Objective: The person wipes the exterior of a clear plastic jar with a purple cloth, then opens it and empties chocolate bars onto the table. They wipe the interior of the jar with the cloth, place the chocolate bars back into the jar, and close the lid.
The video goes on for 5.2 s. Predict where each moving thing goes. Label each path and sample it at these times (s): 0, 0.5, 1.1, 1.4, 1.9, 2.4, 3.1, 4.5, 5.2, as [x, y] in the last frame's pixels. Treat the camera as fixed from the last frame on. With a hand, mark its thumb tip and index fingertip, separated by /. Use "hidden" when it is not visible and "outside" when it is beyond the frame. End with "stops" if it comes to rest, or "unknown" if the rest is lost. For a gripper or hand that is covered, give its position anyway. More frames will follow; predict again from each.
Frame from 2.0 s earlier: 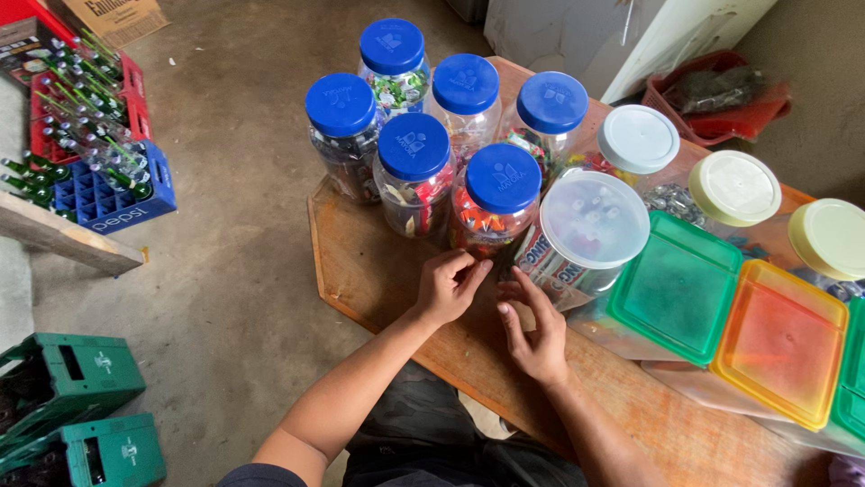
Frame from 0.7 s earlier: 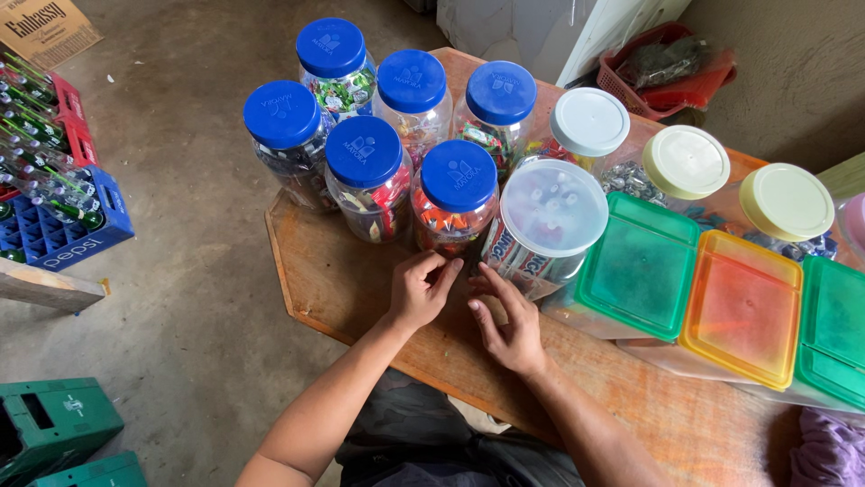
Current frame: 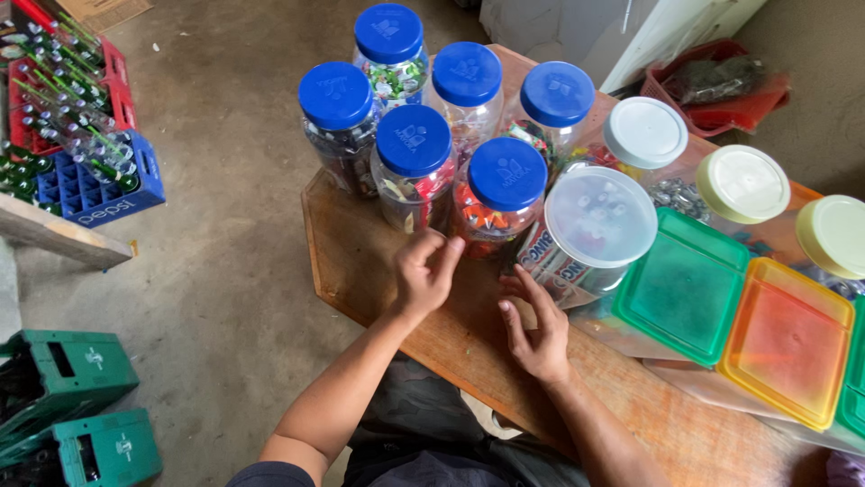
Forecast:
clear plastic jar: [345, 143] [342, 141] [337, 146] [328, 193] [484, 313] [515, 318] [594, 339] stops
blue jar lid: [335, 95] [337, 97] [330, 105] [287, 165] [469, 291] [517, 302] [619, 332] stops
purple cloth: [847, 469] [847, 469] [847, 469] [847, 469] [847, 469] outside [812, 485] outside outside
left hand: [458, 240]/[453, 254] [371, 167]/[298, 129] [369, 172]/[300, 137] [350, 221]/[287, 199] [474, 357]/[454, 289] [510, 367]/[474, 277] [718, 433]/[714, 408] [762, 397]/[798, 397] [703, 449]/[714, 410]
right hand: [505, 301]/[519, 264] [508, 303]/[524, 263] [503, 305]/[519, 266] [518, 303]/[525, 270] [752, 411]/[807, 415] [786, 418]/[814, 416] [741, 450]/[704, 421] outside outside

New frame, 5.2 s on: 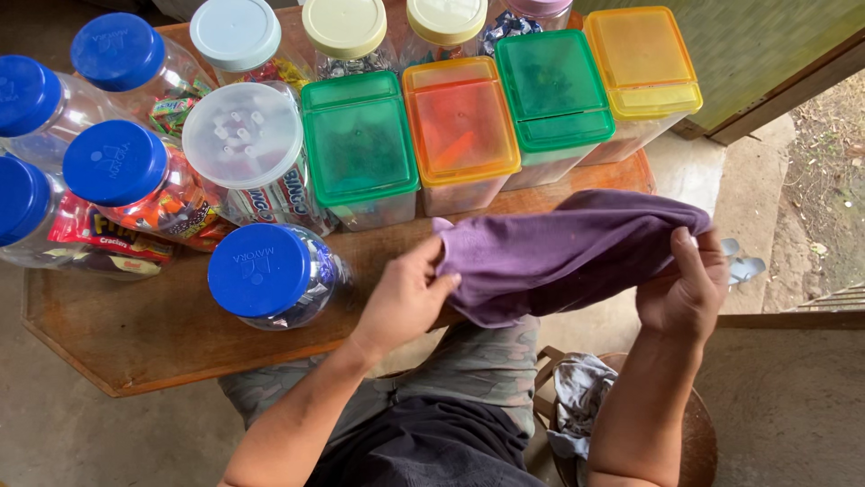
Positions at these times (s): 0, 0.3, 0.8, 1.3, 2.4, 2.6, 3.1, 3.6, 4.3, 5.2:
clear plastic jar: [288, 280] [288, 280] [288, 280] [288, 280] [288, 280] [288, 280] [288, 280] [258, 311] [201, 332] [184, 338]
blue jar lid: [258, 271] [258, 271] [258, 271] [258, 271] [258, 271] [258, 271] [258, 271] [245, 305] [231, 312] [169, 322]
purple cloth: [568, 257] [582, 258] [551, 263] [545, 265] [476, 274] [457, 257] [433, 264] [140, 329] [160, 338] [100, 326]
left hand: [462, 275]/[457, 237] [454, 248]/[461, 221] [418, 225]/[418, 211] [401, 204]/[414, 205] [458, 280]/[409, 197] [439, 288]/[438, 248] [339, 360]/[231, 341] [324, 321]/[215, 279] [282, 345]/[193, 284] [245, 355]/[138, 308]
right hand: [683, 233]/[686, 223] [690, 224]/[700, 221] [654, 295]/[651, 255] [688, 235]/[682, 250] [518, 244]/[544, 191] [500, 304]/[496, 253] [484, 238]/[493, 238] [218, 311]/[205, 278] [230, 369]/[222, 305] [188, 299]/[179, 240]

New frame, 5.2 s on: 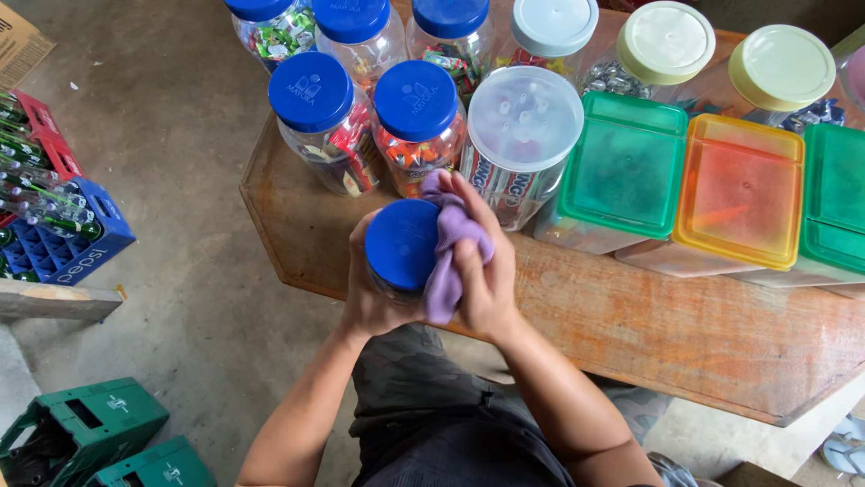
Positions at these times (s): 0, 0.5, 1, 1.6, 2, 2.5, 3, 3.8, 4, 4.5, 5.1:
clear plastic jar: [408, 264] [429, 268] [397, 273] [391, 280] [403, 295] [420, 294] [434, 302] [447, 306] [467, 284] [447, 286] [452, 289]
blue jar lid: [407, 245] [425, 250] [375, 280] [346, 299] [367, 316] [380, 318] [394, 330] [412, 316] [444, 279] [439, 274] [466, 278]
purple cloth: [453, 246] [480, 257] [439, 238] [399, 256] [443, 265] [487, 274] [488, 262] [478, 263] [526, 264] [487, 253] [491, 256]
left hand: [442, 303]/[379, 217] [475, 293]/[397, 201] [413, 308]/[396, 247] [391, 306]/[356, 267] [405, 329]/[381, 278] [421, 320]/[405, 292] [429, 355]/[420, 332] [456, 348]/[444, 298] [486, 345]/[414, 259] [482, 340]/[432, 242] [488, 336]/[435, 238]
right hand: [462, 242]/[461, 182] [492, 244]/[469, 229] [451, 219]/[414, 210] [391, 307]/[387, 257] [445, 251]/[427, 234] [478, 278]/[482, 242] [484, 241]/[465, 234] [482, 250]/[459, 239] [535, 252]/[513, 239] [470, 326]/[462, 275] [480, 244]/[453, 214]

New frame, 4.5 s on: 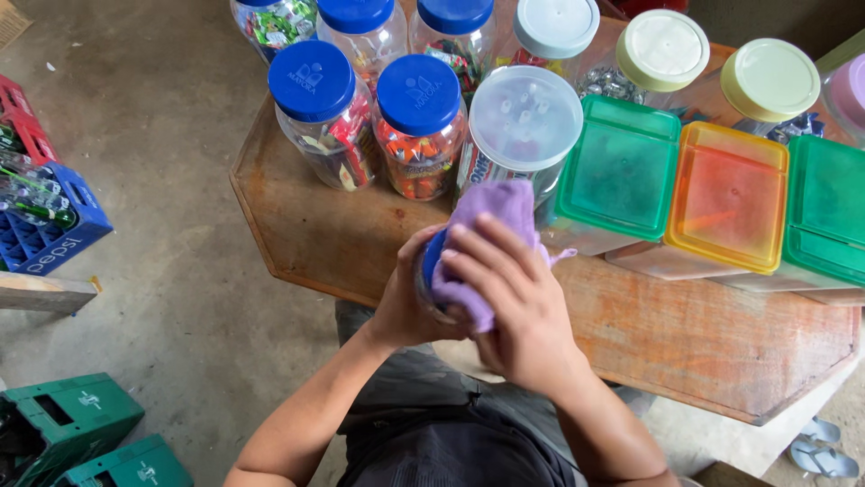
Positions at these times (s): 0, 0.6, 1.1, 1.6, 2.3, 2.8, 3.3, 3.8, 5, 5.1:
clear plastic jar: [446, 277] [451, 281] [451, 274] [451, 268] [373, 248] [369, 251] [379, 256] [403, 267] [414, 277] [416, 280]
blue jar lid: [439, 265] [467, 269] [459, 257] [451, 245] [302, 205] [302, 209] [302, 212] [388, 225] [414, 253] [419, 260]
purple cloth: [489, 243] [494, 246] [461, 231] [513, 275] [435, 295] [439, 279] [480, 268] [459, 269] [470, 280] [478, 254]
left hand: [479, 332]/[433, 233] [484, 327]/[435, 229] [484, 321]/[464, 241] [461, 313]/[419, 214] [306, 242]/[353, 206] [308, 247]/[348, 211] [325, 264]/[364, 228] [419, 314]/[394, 232] [423, 324]/[375, 229] [427, 328]/[382, 234]
right hand: [471, 315]/[464, 265] [484, 234]/[457, 205] [433, 318]/[405, 270] [515, 267]/[501, 233] [423, 321]/[434, 276] [434, 284]/[462, 228] [472, 258]/[473, 233] [449, 277]/[463, 214] [471, 300]/[477, 247] [482, 281]/[469, 233]

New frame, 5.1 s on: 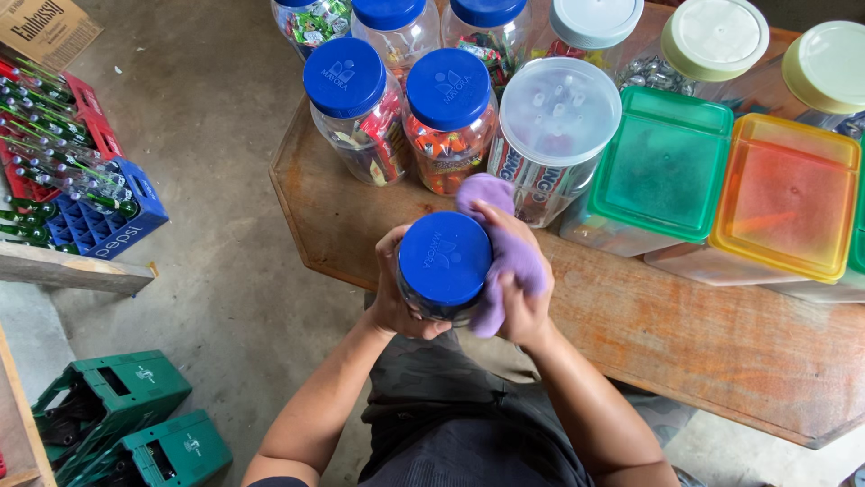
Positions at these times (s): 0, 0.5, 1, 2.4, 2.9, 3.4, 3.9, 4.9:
clear plastic jar: [441, 277] [450, 260] [403, 234] [408, 249] [448, 258] [455, 303] [436, 282] [459, 295]
blue jar lid: [445, 257] [458, 230] [391, 199] [349, 193] [394, 185] [464, 243] [429, 218] [536, 306]
purple cloth: [504, 253] [499, 287] [457, 214] [500, 298] [544, 276] [526, 254] [492, 320] [569, 270]
left hand: [450, 326]/[409, 230] [418, 288]/[388, 240] [416, 278]/[368, 218] [359, 278]/[388, 228] [384, 275]/[420, 215] [455, 334]/[445, 233] [431, 308]/[425, 218] [481, 341]/[503, 271]
right hand: [507, 281]/[496, 232] [494, 282]/[495, 251] [448, 255]/[453, 191] [497, 303]/[501, 256] [516, 272]/[543, 233] [501, 287]/[523, 208] [487, 322]/[500, 267] [548, 253]/[541, 234]

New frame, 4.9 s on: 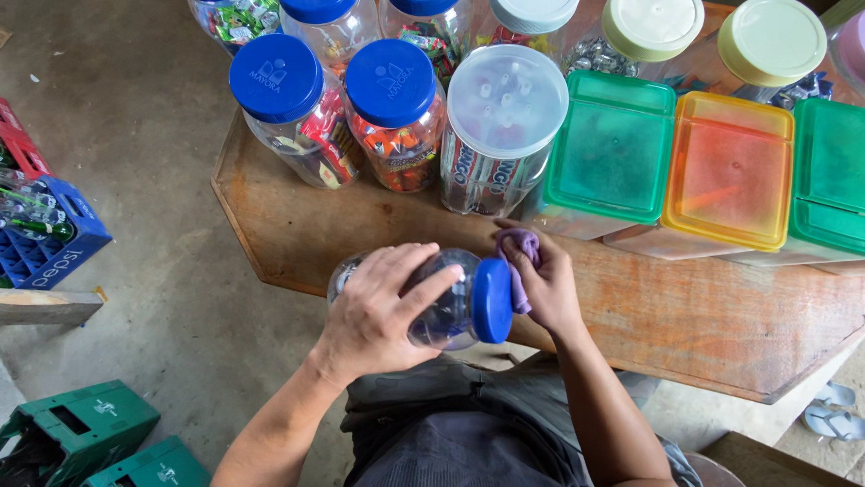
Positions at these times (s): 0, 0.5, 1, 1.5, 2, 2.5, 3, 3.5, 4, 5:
clear plastic jar: [416, 298] [423, 274] [425, 273] [425, 270] [430, 256] [421, 242] [447, 273] [369, 265] [365, 233] [299, 213]
blue jar lid: [493, 300] [487, 268] [502, 270] [494, 273] [591, 268] [587, 272] [584, 282] stops
dark wrapped chocolate bar: hidden hidden hidden hidden hidden hidden hidden [351, 252] [405, 255] [426, 244]
left hand: [445, 340]/[455, 270] [446, 320]/[438, 233] [461, 307]/[471, 232] [450, 318]/[464, 228] [431, 305]/[423, 207] [439, 294]/[394, 197] [448, 336]/[406, 229] [312, 287]/[339, 246] [388, 285]/[299, 192] [246, 239]/[242, 200]
right hand: [505, 243]/[497, 223] [513, 278]/[533, 231] [483, 272]/[492, 226] [490, 317]/[495, 221] [565, 301]/[625, 267] [562, 302]/[606, 276] [446, 326]/[475, 255] [418, 318]/[466, 246] [403, 312]/[479, 229] [442, 274]/[447, 202]

